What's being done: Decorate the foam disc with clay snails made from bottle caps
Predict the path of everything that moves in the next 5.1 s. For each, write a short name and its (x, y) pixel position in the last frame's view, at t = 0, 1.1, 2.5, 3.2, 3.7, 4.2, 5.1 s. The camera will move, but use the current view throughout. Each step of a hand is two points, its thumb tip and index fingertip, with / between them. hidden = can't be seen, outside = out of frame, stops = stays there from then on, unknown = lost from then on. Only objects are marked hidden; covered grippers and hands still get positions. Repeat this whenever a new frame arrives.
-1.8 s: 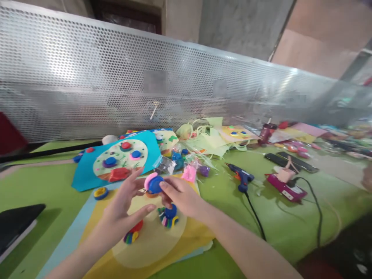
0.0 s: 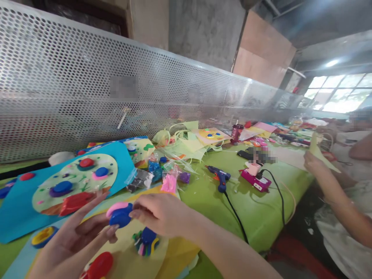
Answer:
blue bottle cap with pink clay snail body: (120, 215) (126, 205) (125, 211) (126, 235) (122, 251) (131, 241) (165, 215)
right hand: (129, 214)/(135, 216) (130, 212)/(133, 220) (130, 216)/(137, 223) (132, 236)/(153, 232) (133, 250)/(149, 248) (137, 240)/(153, 240) (164, 210)/(181, 209)

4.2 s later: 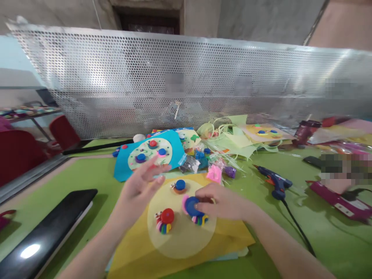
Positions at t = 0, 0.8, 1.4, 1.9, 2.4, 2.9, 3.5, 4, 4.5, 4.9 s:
blue bottle cap with pink clay snail body: (192, 205) (215, 198) hidden hidden (217, 199) stops
left hand: (165, 177)/(163, 161) (147, 193)/(152, 188) (183, 203)/(198, 196) (182, 201)/(190, 192) (173, 186)/(173, 186) (181, 192)/(182, 178) (179, 191)/(183, 181) (179, 193)/(186, 182) stops
right hand: (195, 207)/(208, 213) (213, 193)/(229, 198) (190, 205)/(184, 206) (187, 201)/(184, 201) (204, 169)/(197, 169) (197, 176)/(190, 173) (192, 188)/(197, 194) (193, 192)/(196, 195) (198, 187)/(193, 183) (201, 188)/(190, 178)

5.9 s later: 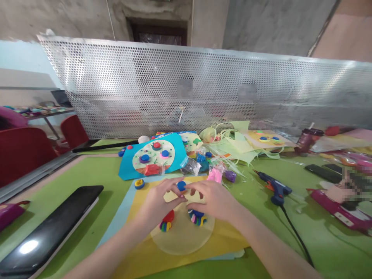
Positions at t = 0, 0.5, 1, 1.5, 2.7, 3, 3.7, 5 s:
blue bottle cap with pink clay snail body: (216, 199) (216, 199) hidden hidden hidden hidden (216, 197) (192, 194)
left hand: (183, 195)/(186, 182) (183, 192)/(181, 181) (189, 202)/(198, 184) (203, 218)/(207, 184) (202, 210)/(208, 181) (192, 205)/(196, 173) (186, 191)/(181, 178) (184, 180)/(179, 168)
right hand: (186, 208)/(185, 189) (209, 189)/(208, 183) (187, 211)/(193, 196) (188, 207)/(185, 197) (188, 202)/(188, 194) (189, 203)/(186, 189) (216, 201)/(215, 193) (195, 201)/(189, 189)

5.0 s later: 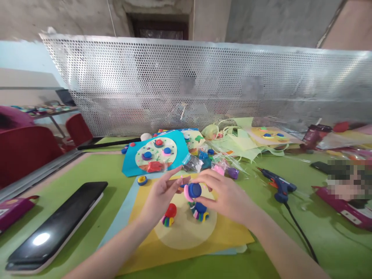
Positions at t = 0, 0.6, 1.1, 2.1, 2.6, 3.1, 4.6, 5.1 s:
blue bottle cap with pink clay snail body: (194, 190) (193, 189) (194, 188) (195, 185) (195, 184) (217, 190) (215, 208) (215, 208)
left hand: (186, 177)/(181, 165) (188, 180)/(183, 166) (190, 183)/(182, 167) (189, 184)/(179, 169) (191, 184)/(179, 169) (189, 191)/(189, 169) (190, 191)/(187, 171) (191, 192)/(187, 172)
right hand: (197, 197)/(190, 185) (195, 195)/(191, 183) (195, 195)/(192, 183) (198, 188)/(193, 181) (202, 185)/(195, 180) (219, 195)/(215, 186) (194, 189)/(191, 179) (193, 192)/(192, 177)

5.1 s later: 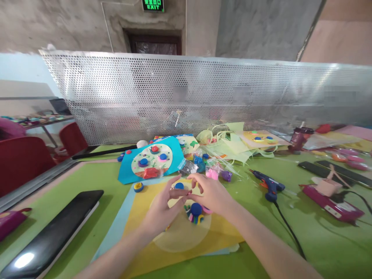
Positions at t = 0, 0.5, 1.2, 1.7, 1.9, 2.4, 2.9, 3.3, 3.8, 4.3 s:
left hand: (185, 196)/(182, 177) (188, 202)/(189, 177) (190, 206)/(193, 181) (193, 211)/(200, 188) (190, 205)/(194, 181) (194, 211)/(204, 190) (193, 208)/(199, 184) (188, 204)/(191, 177) (192, 203)/(186, 179) (189, 187)/(178, 167)
right hand: (188, 196)/(186, 181) (187, 199)/(187, 181) (187, 201)/(185, 180) (188, 204)/(184, 183) (188, 203)/(185, 182) (190, 207)/(181, 187) (191, 212)/(186, 191) (191, 207)/(185, 184) (184, 211)/(180, 190) (209, 206)/(204, 198)

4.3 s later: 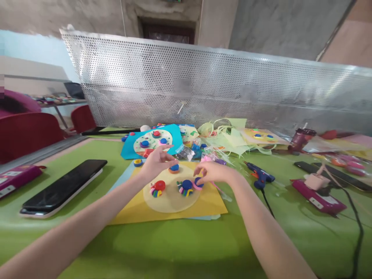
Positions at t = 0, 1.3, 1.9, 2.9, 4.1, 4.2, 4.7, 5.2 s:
blue bottle cap with pink clay snail body: (199, 183) (182, 165) (184, 165) (186, 163) (185, 162) (185, 161) (182, 160) (177, 157)
left hand: (181, 161)/(174, 146) (177, 156)/(177, 151) (172, 148)/(176, 152) (182, 161)/(173, 144) unknown
right hand: (198, 183)/(194, 176) (183, 172)/(180, 160) (185, 170)/(183, 159) (188, 168)/(184, 158) (186, 168)/(183, 157) (185, 167)/(183, 157) (186, 156)/(183, 155) (199, 155)/(200, 154)

